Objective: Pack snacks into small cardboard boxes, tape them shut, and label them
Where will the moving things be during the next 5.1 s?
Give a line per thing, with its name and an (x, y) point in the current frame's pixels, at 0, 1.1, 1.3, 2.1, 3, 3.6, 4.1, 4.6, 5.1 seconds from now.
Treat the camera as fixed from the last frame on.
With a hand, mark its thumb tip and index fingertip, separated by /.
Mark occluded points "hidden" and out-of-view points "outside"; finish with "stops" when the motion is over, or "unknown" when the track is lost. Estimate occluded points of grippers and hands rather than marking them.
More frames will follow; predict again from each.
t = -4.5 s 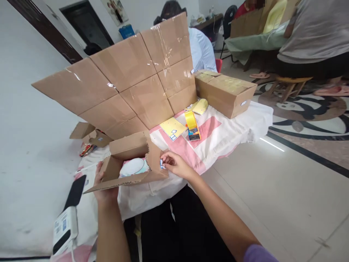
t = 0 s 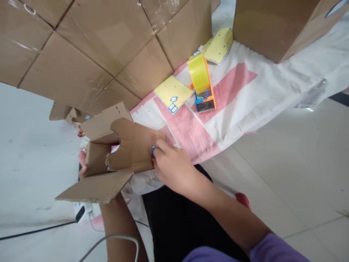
small cardboard box: (113, 154) (114, 151) (115, 149) (127, 146) (117, 163) (123, 161) (113, 167) (119, 166) (99, 182)
tape dispenser with yellow roll: (202, 84) (202, 84) (202, 84) (202, 84) (202, 84) (202, 84) (202, 84) (202, 90) (151, 146)
left hand: (84, 164)/(87, 152) (85, 164)/(87, 155) (85, 165)/(85, 154) (82, 166)/(83, 154) (56, 202)/(84, 167) (90, 177)/(76, 171) (122, 172)/(106, 155) (121, 170)/(113, 152) (97, 194)/(93, 169)
right hand: (156, 159)/(155, 160) (156, 151)/(157, 155) (160, 150)/(159, 155) (170, 94)/(166, 95) (109, 149)/(107, 130) (123, 139)/(118, 128) (130, 128)/(129, 108) (188, 94)/(196, 83) (103, 174)/(127, 149)

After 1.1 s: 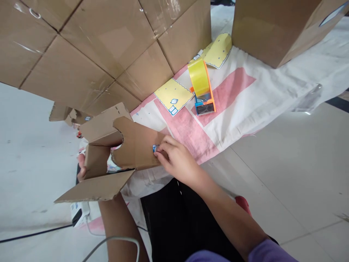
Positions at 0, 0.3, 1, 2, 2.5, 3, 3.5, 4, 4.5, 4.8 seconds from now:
small cardboard box: (113, 153) (115, 151) (129, 146) (124, 158) (131, 157) (122, 162) (127, 160) (110, 172) (112, 177) (112, 177)
tape dispenser with yellow roll: (202, 87) (202, 87) (202, 87) (202, 87) (202, 87) (202, 87) (200, 94) (135, 170) hidden hidden
left hand: (84, 166)/(86, 156) (84, 167)/(84, 155) (81, 167)/(82, 156) (54, 204)/(83, 169) (89, 179)/(75, 173) (122, 173)/(106, 157) (121, 172)/(113, 154) (96, 196)/(93, 171) outside outside
right hand: (156, 153)/(157, 157) (160, 152)/(159, 157) (170, 96)/(167, 97) (109, 150)/(107, 132) (124, 141)/(118, 130) (130, 130)/(130, 110) (189, 97)/(196, 86) (106, 176)/(129, 151) unknown

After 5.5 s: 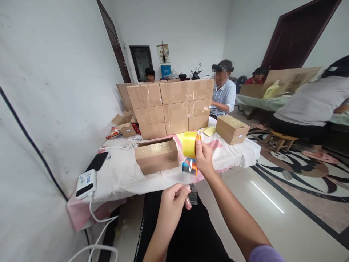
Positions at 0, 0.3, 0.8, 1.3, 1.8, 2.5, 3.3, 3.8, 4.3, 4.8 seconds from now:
tape dispenser with yellow roll: (190, 152) (192, 163) (193, 184) (204, 153) (211, 142) stops
strip of clear tape: (191, 188) (196, 203) (194, 214) (136, 190) (147, 188) (152, 180) (150, 150) (151, 148) (155, 149) (161, 149)
left hand: (190, 186)/(189, 198) (195, 196)/(197, 208) (179, 208)/(181, 216) (132, 190)/(135, 199) (144, 186)/(145, 195) (148, 176)/(150, 185) (132, 158)/(128, 151) (139, 153)/(138, 143) (141, 153)/(134, 143) (139, 154)/(144, 151)
right hand: (197, 140)/(199, 152) (199, 141)/(201, 157) (205, 162)/(207, 173) (201, 141)/(201, 144) (209, 134)/(211, 136) (196, 135)/(199, 133) (151, 148)/(155, 152) (137, 141)/(142, 144) (140, 146)/(144, 147) (148, 141)/(157, 141)

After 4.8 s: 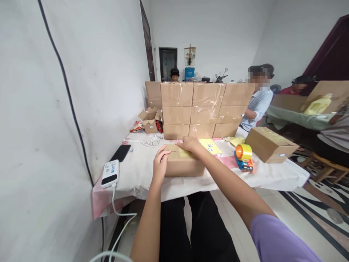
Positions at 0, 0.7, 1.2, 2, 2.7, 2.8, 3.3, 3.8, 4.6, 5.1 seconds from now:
small cardboard box: (183, 162) (182, 160) (182, 159) (181, 155) stops
strip of clear tape: (184, 153) (183, 152) (179, 154) (176, 151) stops
left hand: (166, 155)/(171, 153) (167, 156)/(170, 153) (165, 156)/(169, 154) (214, 163)/(214, 158) (211, 147)/(212, 150) (210, 146)/(211, 150) (206, 146)/(208, 149) (209, 150)/(210, 152) (206, 150)/(204, 152) (205, 151)/(201, 149)
right hand: (175, 143)/(183, 143) (217, 153)/(214, 152) (213, 145)/(210, 145) (210, 145)/(207, 142) (213, 145)/(212, 139) stops

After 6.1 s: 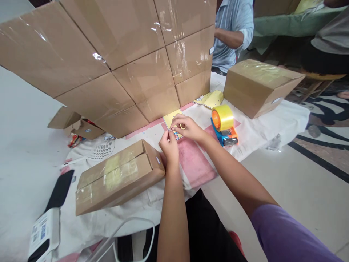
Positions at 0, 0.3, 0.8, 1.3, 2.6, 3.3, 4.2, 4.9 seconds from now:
small blue-bordered white label: (172, 130) (173, 129) (173, 129) (173, 130) (171, 131) (173, 128) (178, 126) (178, 128)
left hand: (171, 130)/(176, 136) (169, 130)/(175, 136) (175, 131)/(173, 129) (172, 132)/(173, 131) (164, 133)/(166, 135) (169, 132)/(169, 131) (170, 128)/(171, 125) (173, 130)/(175, 127)
right hand: (173, 129)/(171, 130) (173, 127)/(173, 127) (174, 130)/(175, 125) (175, 131)/(173, 127) (178, 132)/(174, 127) (177, 130)/(175, 124) (182, 126)/(178, 119) (180, 126)/(177, 121)

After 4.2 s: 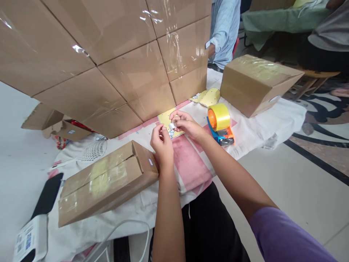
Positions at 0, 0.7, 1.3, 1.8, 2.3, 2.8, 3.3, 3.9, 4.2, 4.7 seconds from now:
small blue-bordered white label: (172, 127) (172, 129) (165, 129) (167, 127) (165, 128) (167, 127) (169, 123) (172, 122) (167, 126) (157, 145)
left hand: (164, 128)/(166, 125) (167, 131)/(169, 128) (162, 131)/(166, 133) (162, 131)/(163, 129) (162, 132)/(164, 131) (157, 134)/(160, 134) (165, 132)/(168, 131) (169, 136)/(171, 136) (186, 142)/(191, 141) unknown
right hand: (176, 127)/(172, 119) (174, 127)/(171, 121) (165, 129)/(169, 128) (164, 128)/(167, 130) (164, 130)/(166, 130) (166, 127)/(169, 129) (168, 123)/(171, 125) (170, 119)/(174, 125) (165, 127)/(169, 128) (156, 148)/(158, 146)

